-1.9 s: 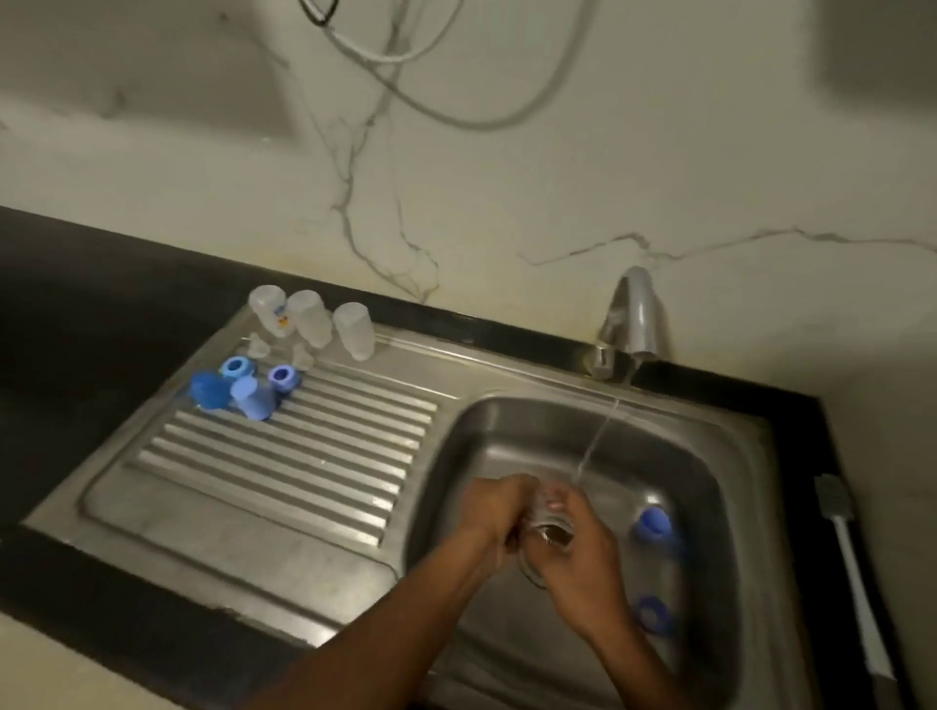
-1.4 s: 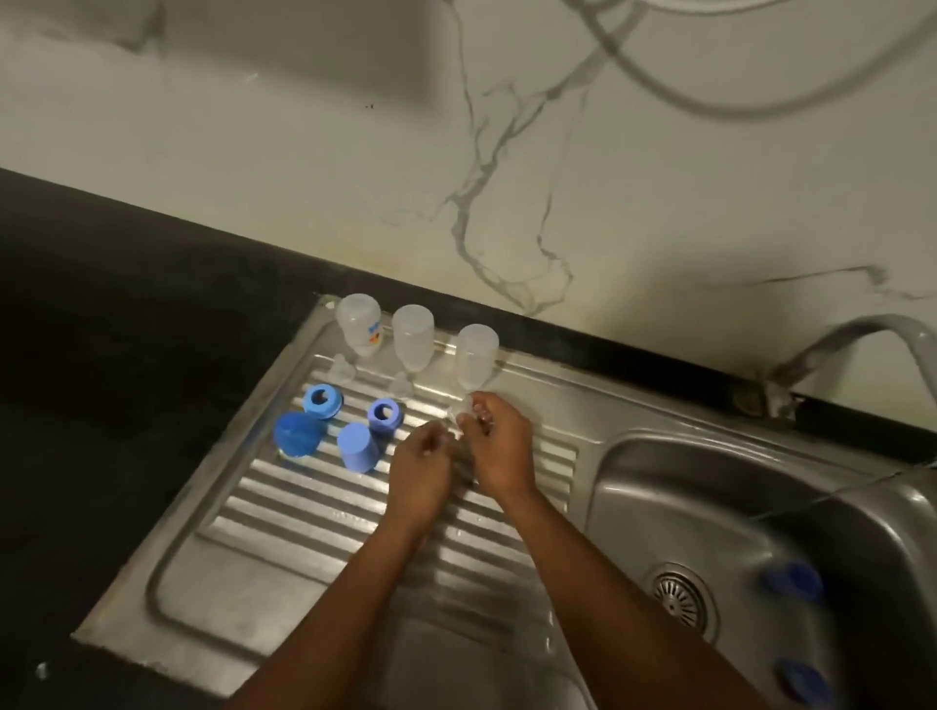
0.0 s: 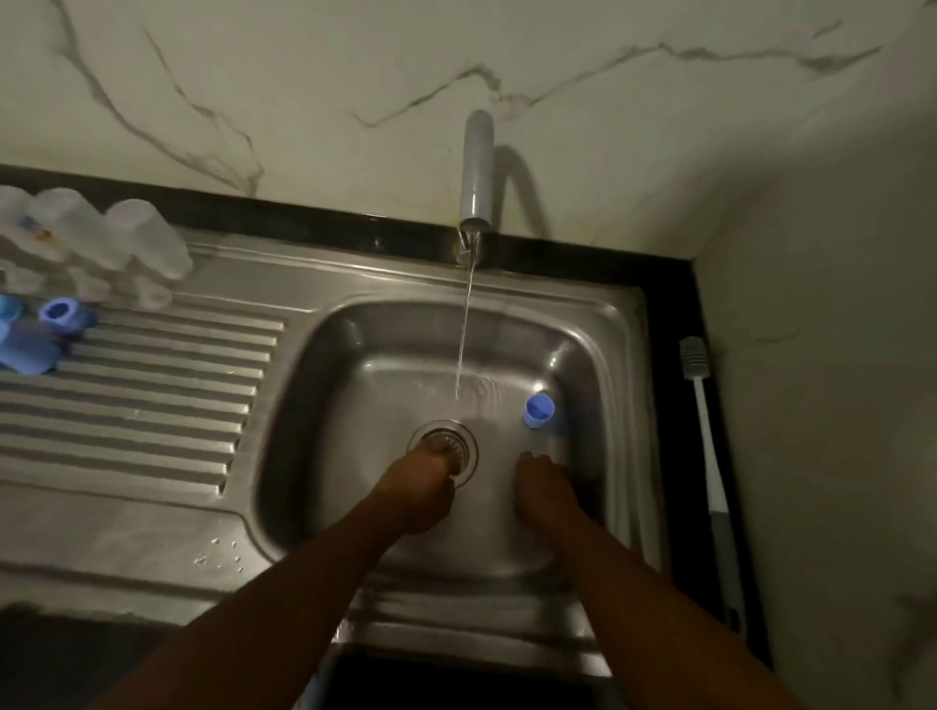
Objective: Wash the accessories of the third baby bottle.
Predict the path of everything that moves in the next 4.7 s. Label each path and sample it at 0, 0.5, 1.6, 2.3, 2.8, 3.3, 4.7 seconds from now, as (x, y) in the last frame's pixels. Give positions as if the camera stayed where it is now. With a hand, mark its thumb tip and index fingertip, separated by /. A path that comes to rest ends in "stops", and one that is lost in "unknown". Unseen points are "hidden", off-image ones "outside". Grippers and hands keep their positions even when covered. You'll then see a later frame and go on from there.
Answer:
blue bottle screw ring: (507, 426) (473, 356) (447, 326) (445, 344) (461, 314) (454, 306) (462, 308)
white and grey bottle brush: (714, 483) (714, 483) (714, 483) (659, 458) (505, 464) (486, 441) (501, 453)
left hand: (449, 478)/(458, 464) (411, 443)/(418, 431) (456, 340)/(458, 321) (453, 322)/(468, 338) (456, 300)/(480, 315) (466, 271)/(476, 292) (471, 286)/(487, 298)
right hand: (525, 494)/(523, 472) (455, 359)/(458, 353) (484, 317)/(468, 349) (659, 471)/(639, 470) (494, 449)/(480, 420) (487, 441)/(474, 394) (497, 437)/(480, 396)

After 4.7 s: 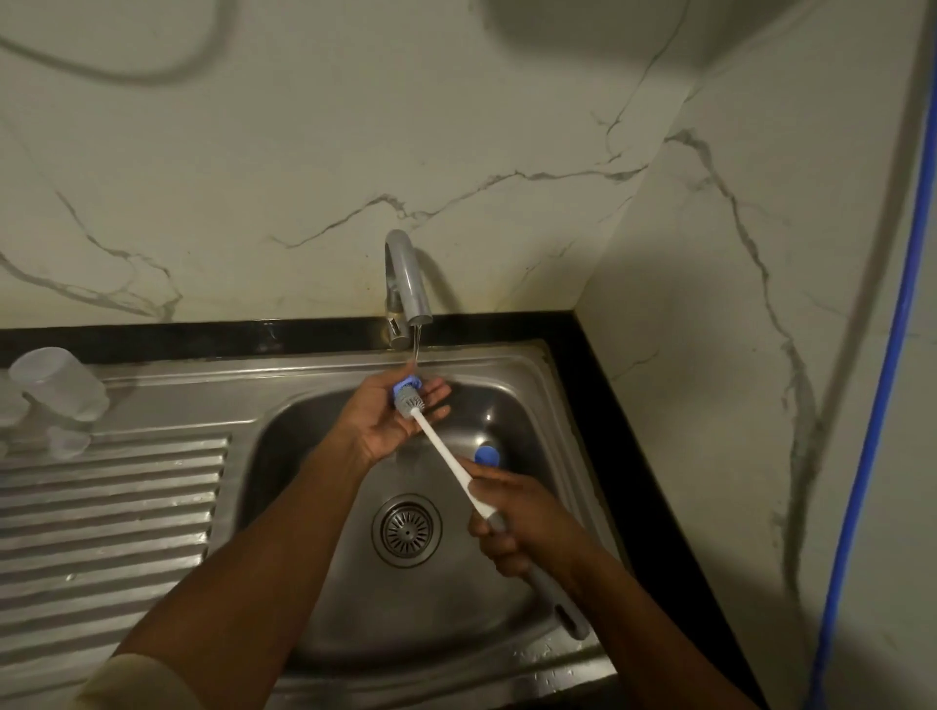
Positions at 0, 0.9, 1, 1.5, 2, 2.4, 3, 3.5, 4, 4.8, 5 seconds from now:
blue bottle screw ring: (407, 386) (401, 389) (403, 392) (402, 385) (400, 400) (395, 394) (399, 383) (387, 394) (424, 402) (395, 381) (424, 392)
white and grey bottle brush: (480, 501) (476, 506) (482, 499) (478, 504) (485, 507) (478, 515) (457, 519) (443, 518) (466, 471) (456, 496) (466, 461)
left hand: (414, 367)/(427, 374) (420, 372)/(424, 373) (419, 365)/(426, 371) (418, 365)/(428, 368) (426, 374)/(429, 377) (401, 372)/(415, 375) (409, 384)/(416, 378) (392, 381)/(398, 382) (421, 391)/(431, 385) (398, 364)/(406, 365) (418, 377)/(427, 374)
right hand: (473, 489)/(450, 458) (468, 496)/(442, 456) (480, 488)/(457, 452) (472, 490)/(451, 451) (477, 496)/(451, 457) (468, 506)/(443, 464) (452, 511)/(435, 467) (434, 507)/(416, 465) (466, 458)/(450, 424) (449, 482)/(435, 440) (463, 452)/(449, 420)

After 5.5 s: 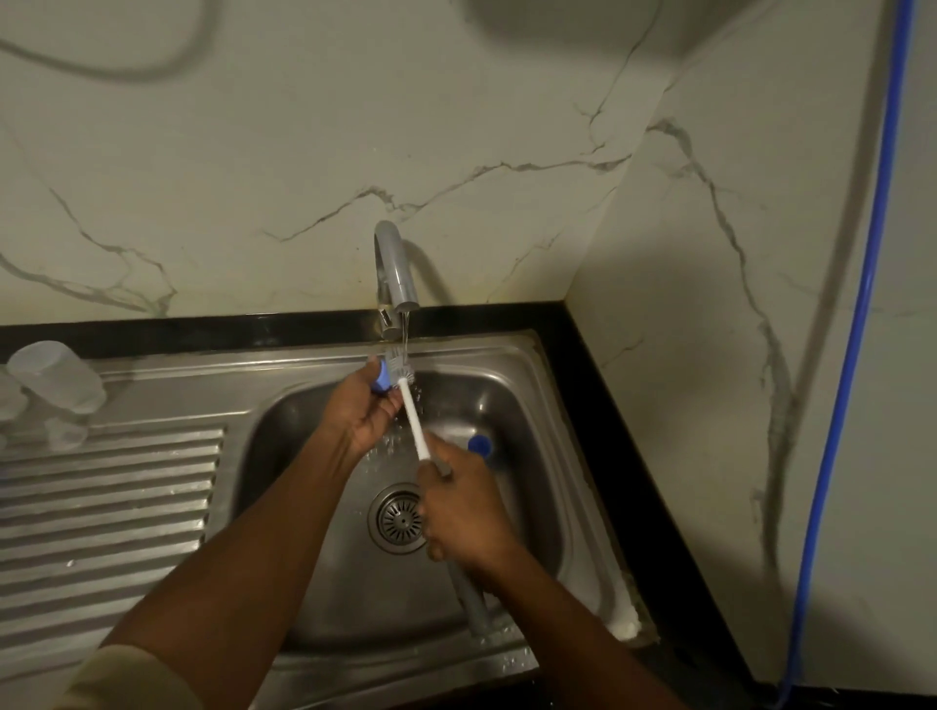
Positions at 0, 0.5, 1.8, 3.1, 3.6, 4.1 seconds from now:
blue bottle screw ring: (382, 375) (399, 384) (392, 383) (403, 382) (405, 383) (417, 365)
white and grey bottle brush: (430, 471) (440, 458) (440, 480) (445, 458) (486, 468) (629, 486)
left hand: (381, 360)/(398, 363) (400, 367)/(414, 371) (391, 368)/(402, 370) (396, 370)/(405, 362) (409, 366)/(410, 367) (424, 353)/(422, 349)
right hand: (423, 460)/(410, 420) (438, 450)/(424, 416) (434, 470)/(417, 439) (446, 453)/(432, 415) (484, 462)/(469, 436) (618, 507)/(642, 473)

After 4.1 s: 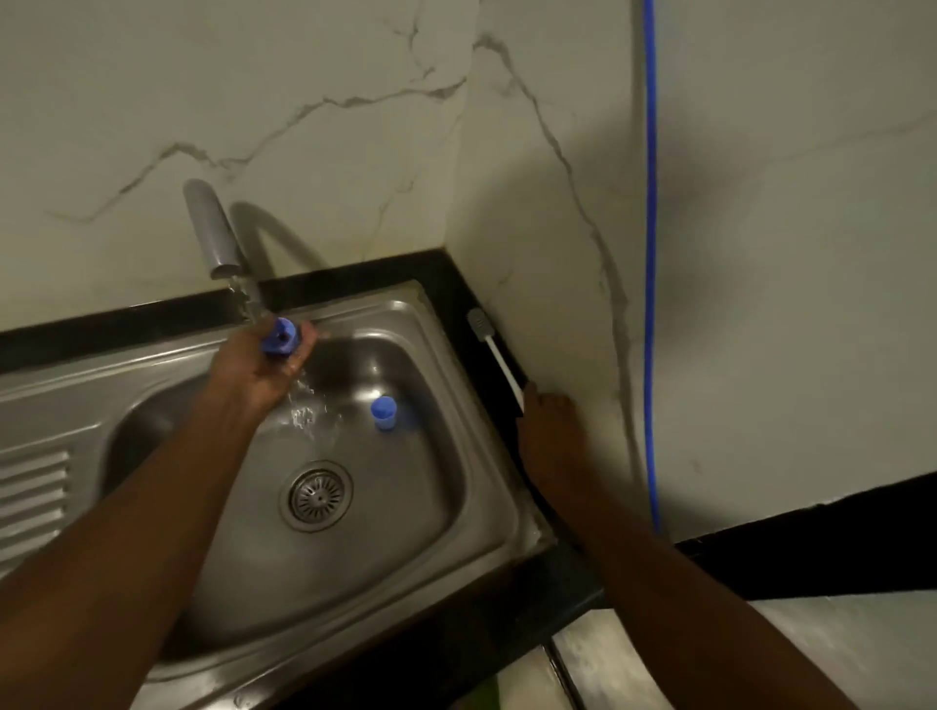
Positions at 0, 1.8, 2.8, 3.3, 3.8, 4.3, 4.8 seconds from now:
blue bottle screw ring: (280, 337) (184, 314) outside outside stops
blue bottle cap: (384, 411) (384, 411) (384, 411) (384, 411) (384, 411) (342, 425) (287, 411)
left hand: (284, 322)/(283, 319) (207, 339)/(180, 297) unknown
right hand: (510, 434)/(530, 398) (166, 333)/(157, 316) unknown

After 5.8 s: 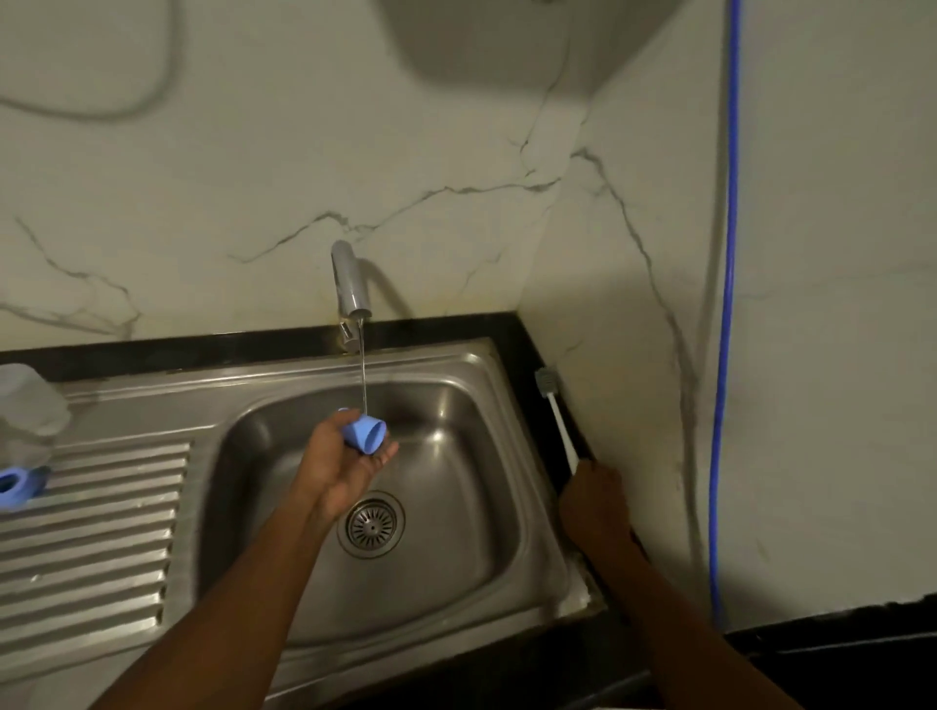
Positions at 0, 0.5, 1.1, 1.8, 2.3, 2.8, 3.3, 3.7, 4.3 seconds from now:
blue bottle cap: (365, 433) (370, 400) (357, 365) (350, 352) (360, 359) (332, 358) (351, 365) (343, 362) (332, 358)
white and grey bottle brush: (577, 471) (438, 494) (416, 451) (433, 437) (426, 445) (415, 446) (423, 457) (420, 456) (433, 472)
left hand: (361, 412)/(368, 415) (357, 377)/(382, 390) (351, 331)/(368, 341) (334, 324)/(355, 331) (346, 341)/(363, 343) (342, 336)/(358, 335) (359, 344)/(369, 342) (362, 343)/(371, 343) (343, 342)/(350, 351)
right hand: (580, 482)/(579, 478) (433, 497)/(416, 495) (405, 439)/(389, 439) (413, 424)/(397, 395) (416, 434)/(398, 416) (410, 436)/(394, 422) (412, 449)/(396, 429) (414, 445)/(397, 416) (417, 467)/(401, 426)

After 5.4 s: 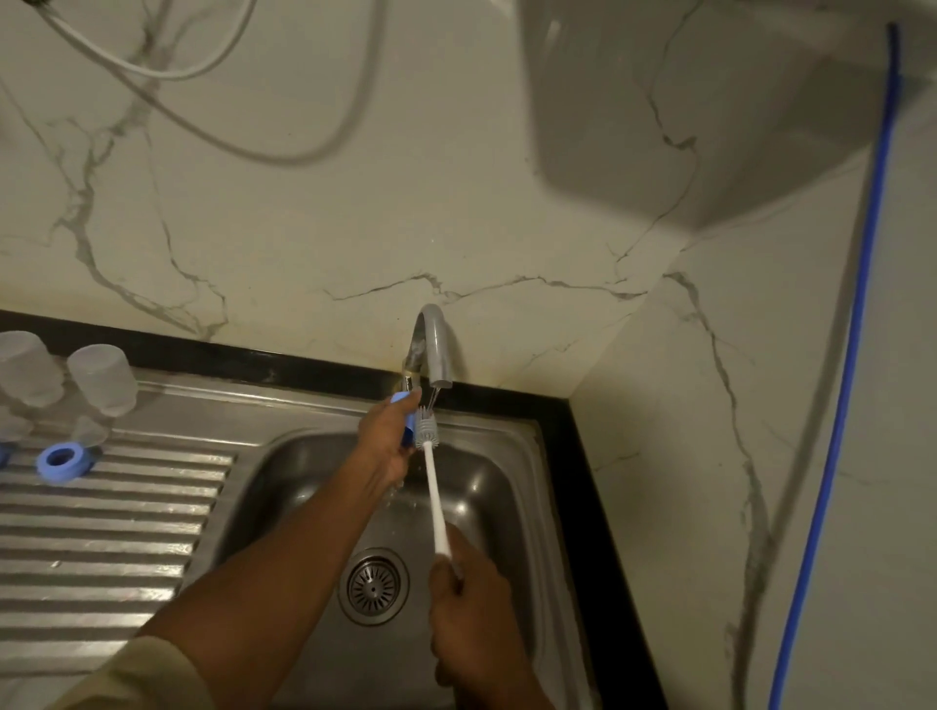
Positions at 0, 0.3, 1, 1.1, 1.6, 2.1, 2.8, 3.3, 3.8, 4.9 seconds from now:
blue bottle cap: (404, 416) (410, 419) (422, 444) (417, 432) (434, 432) (410, 433) (410, 430) (406, 428) (426, 435) (424, 434)
white and grey bottle brush: (444, 553) (448, 547) (459, 534) (454, 532) (465, 532) (442, 564) (464, 560) (454, 543) (541, 550) (619, 562)
left hand: (423, 398)/(423, 401) (408, 405)/(418, 411) (436, 404)/(446, 418) (438, 408)/(440, 413) (445, 400)/(450, 412) (407, 411)/(421, 425) (425, 450)/(421, 415) (422, 440)/(422, 423) (439, 452)/(428, 421) (409, 423)/(420, 424)
right hand: (440, 548)/(435, 512) (444, 545)/(437, 508) (457, 534)/(450, 506) (450, 530)/(443, 502) (460, 535)/(445, 510) (426, 566)/(433, 518) (453, 554)/(441, 513) (446, 542)/(433, 509) (531, 554)/(521, 519) (466, 516)/(482, 475)

